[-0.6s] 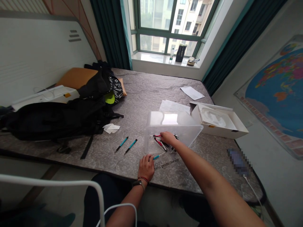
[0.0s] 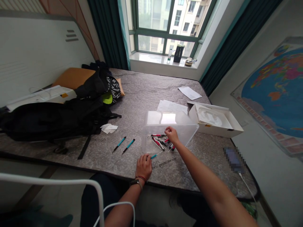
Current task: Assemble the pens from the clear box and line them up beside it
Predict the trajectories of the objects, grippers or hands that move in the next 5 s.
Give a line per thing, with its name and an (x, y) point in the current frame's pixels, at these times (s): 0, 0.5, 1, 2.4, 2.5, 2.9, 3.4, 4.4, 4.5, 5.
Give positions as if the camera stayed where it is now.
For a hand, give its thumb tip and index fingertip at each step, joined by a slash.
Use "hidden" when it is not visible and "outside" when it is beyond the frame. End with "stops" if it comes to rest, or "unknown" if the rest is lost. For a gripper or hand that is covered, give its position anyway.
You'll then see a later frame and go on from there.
right hand: (166, 131)/(166, 131) (169, 156)/(168, 158) (167, 150)/(167, 154) (171, 147)/(169, 149) (177, 148)/(175, 150) (174, 150)/(172, 149) (171, 141)/(168, 140) (169, 142)/(167, 141) (169, 142)/(166, 140) (160, 137)/(159, 137)

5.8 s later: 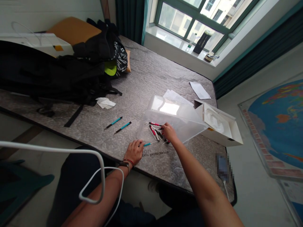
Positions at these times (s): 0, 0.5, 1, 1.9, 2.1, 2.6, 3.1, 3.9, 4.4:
black pen grip section: (160, 129) (164, 142) (162, 141) (154, 143) stops
right hand: (163, 130)/(161, 129) (165, 144)/(166, 143) (164, 142)/(165, 141) (153, 143)/(155, 142) (153, 143)/(155, 144) (152, 142)/(153, 145) (155, 146)/(156, 142) (153, 145)/(152, 144) (152, 145)/(152, 146)

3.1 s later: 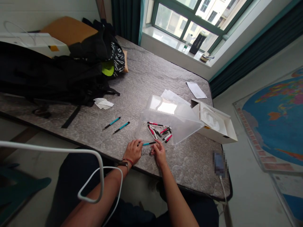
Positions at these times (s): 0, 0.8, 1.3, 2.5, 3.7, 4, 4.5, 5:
right hand: (154, 145)/(154, 140) (151, 144)/(150, 143) stops

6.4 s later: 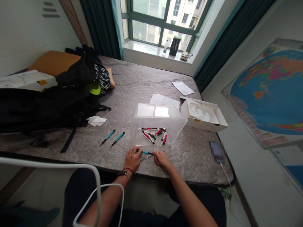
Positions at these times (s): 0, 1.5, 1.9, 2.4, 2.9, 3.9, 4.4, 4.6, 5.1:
teal pen: (146, 153) (135, 153) stops
black pen part: hidden hidden hidden hidden hidden hidden (158, 138) (160, 140) (159, 153)
left hand: (140, 154)/(143, 151) (134, 148)/(134, 158) (135, 150)/(134, 157) unknown
right hand: (153, 150)/(156, 159) (153, 163)/(153, 167) (157, 139)/(158, 136) (150, 137)/(150, 131) (154, 137)/(156, 131) (163, 129)/(162, 129) (162, 130)/(161, 130) (160, 132)/(160, 131) (140, 147)/(140, 147)

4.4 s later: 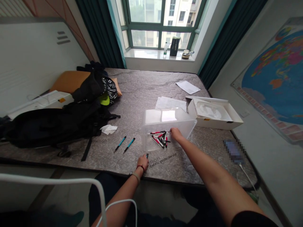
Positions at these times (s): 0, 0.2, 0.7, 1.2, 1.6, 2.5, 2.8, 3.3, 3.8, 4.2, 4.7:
teal pen: (148, 156) (148, 156) (148, 158) (149, 158) (149, 159) (154, 166) (160, 168) (162, 165) (160, 167) stops
black pen part: (168, 141) (170, 142) (171, 157) stops
right hand: (171, 133)/(170, 133) (169, 135)/(169, 134) (151, 151)/(151, 151) (149, 153)/(150, 154) (150, 155)/(151, 155) (154, 162)/(156, 163) (160, 163)/(161, 168) (163, 162)/(161, 170) (162, 164)/(163, 165) stops

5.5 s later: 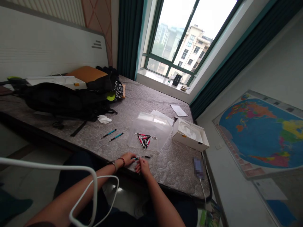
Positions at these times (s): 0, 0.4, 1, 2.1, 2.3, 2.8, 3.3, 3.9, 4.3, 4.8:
teal pen: (136, 158) (118, 143) (114, 130) (114, 134) stops
red pen barrel: (141, 141) (141, 141) (141, 141) (141, 141) (141, 141) (141, 141) (141, 141) (141, 140) (138, 140) (135, 148)
left hand: (135, 161)/(136, 160) (117, 145)/(119, 144) (115, 133)/(115, 130) (142, 147)/(145, 143) (140, 147)/(144, 143) (140, 148)/(143, 143) (141, 146)/(144, 143) (142, 144)/(143, 144) (141, 140)/(138, 140) (139, 145)/(138, 144)
right hand: (140, 156)/(137, 162) (157, 157)/(156, 157) (160, 159)/(164, 156) stops

